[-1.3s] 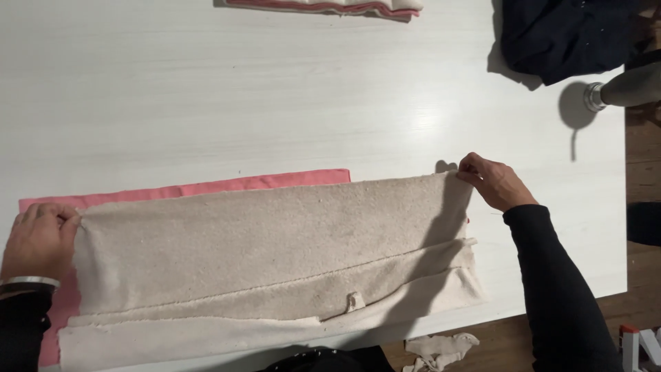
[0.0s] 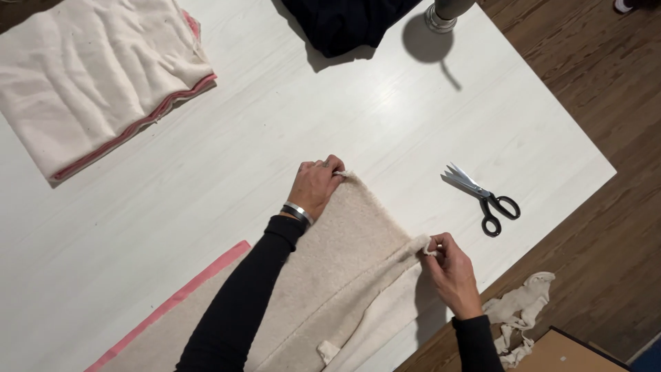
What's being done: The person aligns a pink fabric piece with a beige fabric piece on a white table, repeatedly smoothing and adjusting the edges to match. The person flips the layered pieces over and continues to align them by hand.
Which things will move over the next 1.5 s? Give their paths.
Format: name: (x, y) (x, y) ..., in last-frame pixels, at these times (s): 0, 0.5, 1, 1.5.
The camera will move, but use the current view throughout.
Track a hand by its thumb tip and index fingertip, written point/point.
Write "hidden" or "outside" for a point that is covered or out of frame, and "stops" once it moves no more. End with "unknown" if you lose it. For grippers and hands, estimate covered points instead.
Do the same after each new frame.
beige fleece fabric piece: (266, 333) (260, 353) (294, 291) (294, 291)
left hand: (343, 174)/(338, 170) (256, 244)/(254, 230) outside/(136, 345) outside
right hand: (424, 252)/(425, 251) (372, 277)/(371, 252) (226, 314)/(206, 277) (247, 268)/(239, 230)

